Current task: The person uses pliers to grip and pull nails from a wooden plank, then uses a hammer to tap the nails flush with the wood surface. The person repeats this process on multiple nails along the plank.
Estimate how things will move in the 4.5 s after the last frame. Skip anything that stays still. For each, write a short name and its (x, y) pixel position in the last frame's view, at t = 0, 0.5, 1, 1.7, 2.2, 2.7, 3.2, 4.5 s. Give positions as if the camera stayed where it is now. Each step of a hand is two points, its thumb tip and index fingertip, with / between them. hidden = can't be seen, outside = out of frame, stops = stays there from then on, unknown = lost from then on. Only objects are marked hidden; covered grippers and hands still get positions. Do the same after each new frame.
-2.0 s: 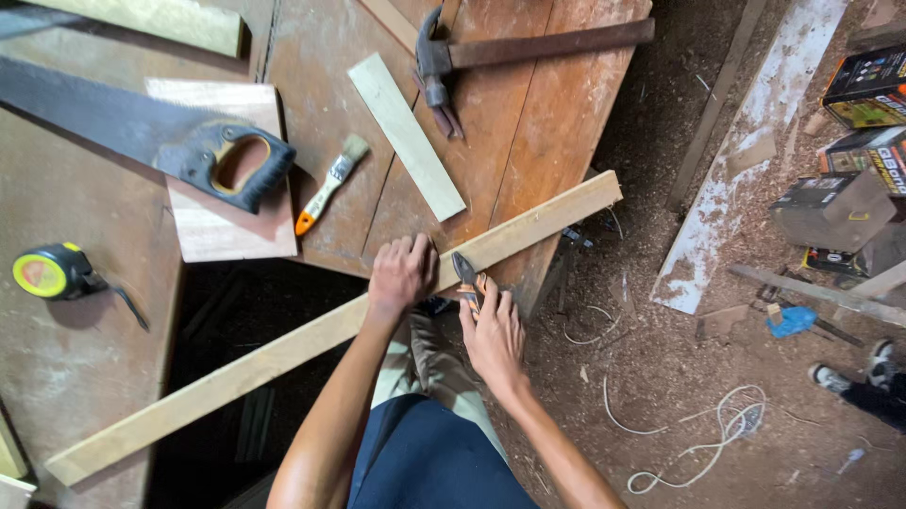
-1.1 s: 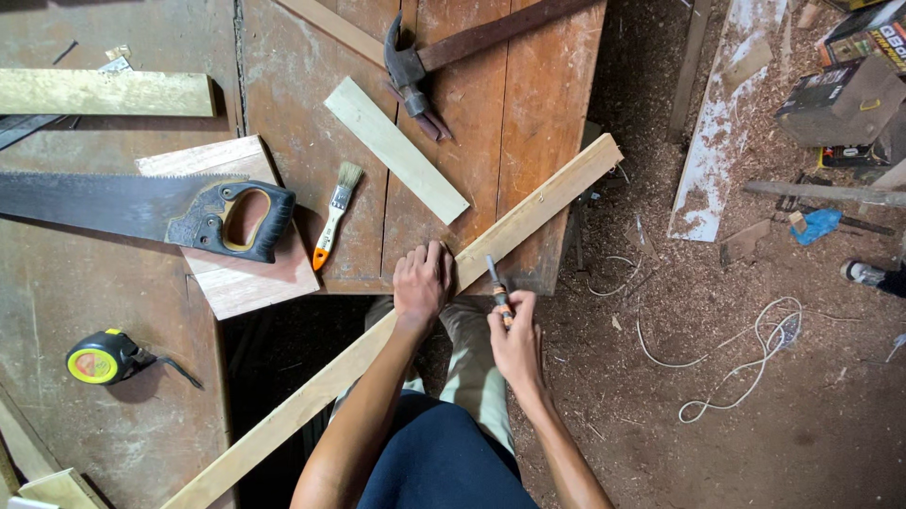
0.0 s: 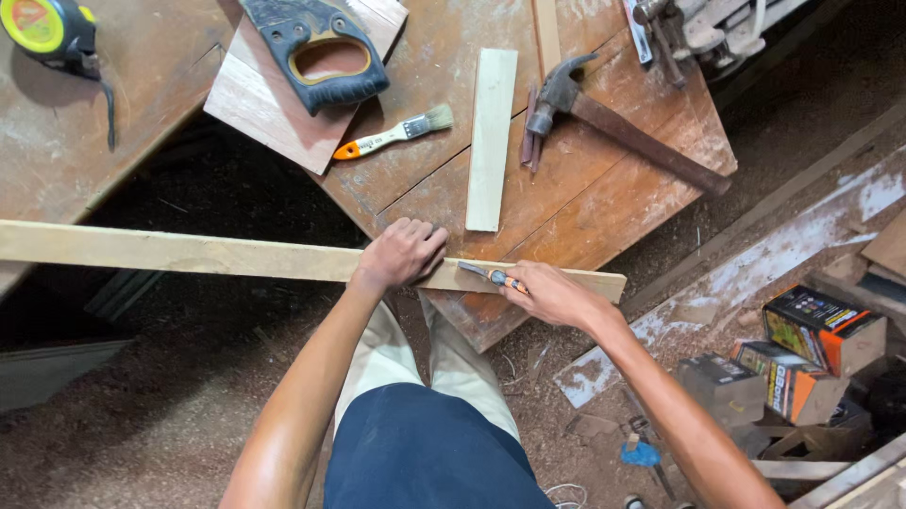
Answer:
orange and black pliers: (498, 277) (495, 276) (494, 281) (494, 278) (505, 279) (500, 274) (497, 276) (470, 291)
right hand: (501, 287)/(510, 285) (509, 301)/(510, 281) (501, 308)/(502, 283) (513, 294)/(511, 274) (513, 301)/(513, 275) (526, 284)/(511, 262) (516, 290)/(509, 254) (467, 309)/(487, 293)

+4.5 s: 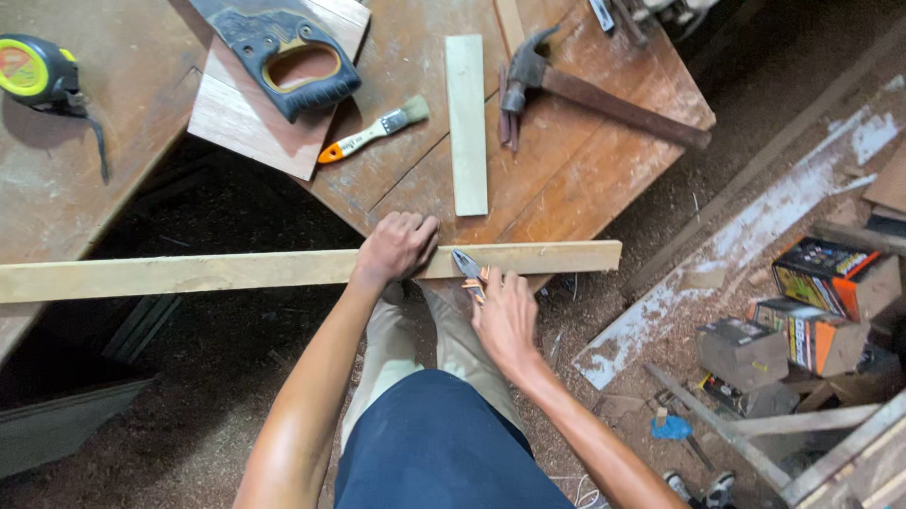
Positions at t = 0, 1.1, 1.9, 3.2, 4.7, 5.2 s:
orange and black pliers: (476, 279) (464, 274) (445, 292) (443, 289) (455, 283) (449, 287)
right hand: (476, 298)/(493, 278) (472, 296)/(484, 283) (433, 290)/(433, 298) (426, 289)/(438, 305) (445, 294)/(450, 301) (431, 292)/(446, 306)

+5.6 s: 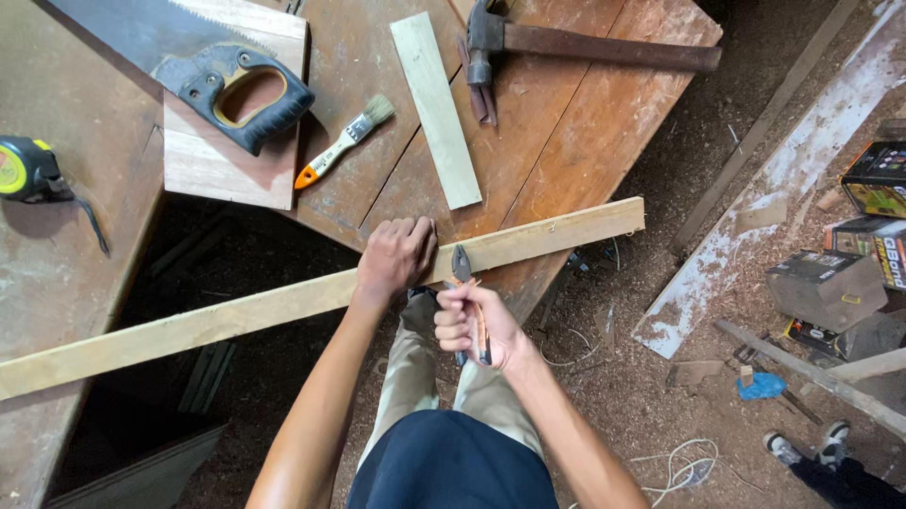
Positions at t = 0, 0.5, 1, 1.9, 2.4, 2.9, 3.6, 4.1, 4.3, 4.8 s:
orange and black pliers: (466, 294) (502, 279) (580, 300) (565, 129) (569, 138) stops
claw hammer with wooden handle: (586, 47) (586, 47) (586, 47) (586, 47) (606, 67) (645, 177) (667, 188) (662, 181) stops
long wooden plank: (316, 296) (314, 294) (317, 300) (346, 292) (337, 281) (325, 277) (358, 295) (365, 296) (371, 294) (389, 285)
left hand: (433, 236)/(425, 230) (430, 234)/(422, 230) (431, 237)/(423, 232) (449, 234)/(440, 232) (425, 214)/(420, 225) (422, 201)/(416, 215) (424, 223)/(425, 240) (426, 224)/(427, 237) (512, 217)/(505, 232) (524, 217)/(514, 222)
right hand: (452, 298)/(469, 312) (481, 284)/(488, 302) (580, 286)/(564, 273) (556, 151)/(572, 112) (593, 77)/(593, 67) (620, 196)/(643, 208) (634, 248)/(637, 221) (629, 244)/(639, 216) (623, 243)/(630, 215) (621, 244)/(632, 215)

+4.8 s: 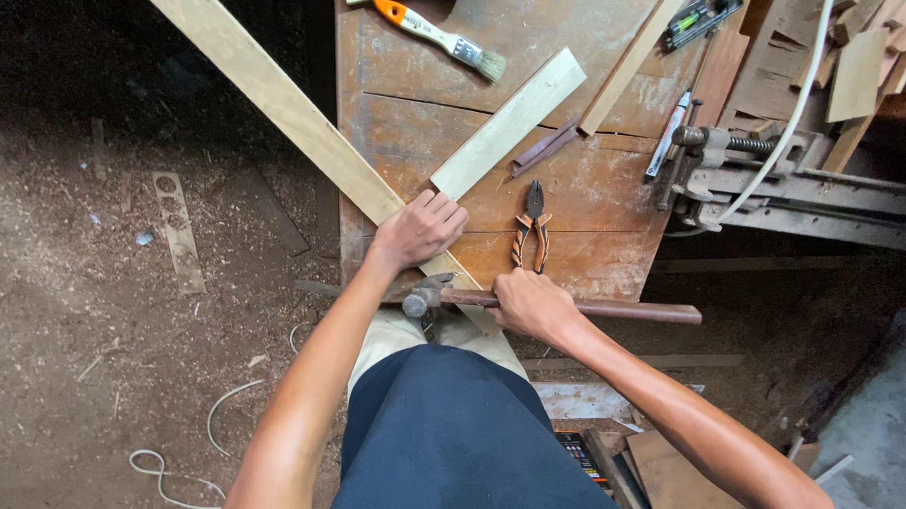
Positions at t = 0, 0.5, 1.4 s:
claw hammer with wooden handle: (545, 304) (546, 308) (545, 323)

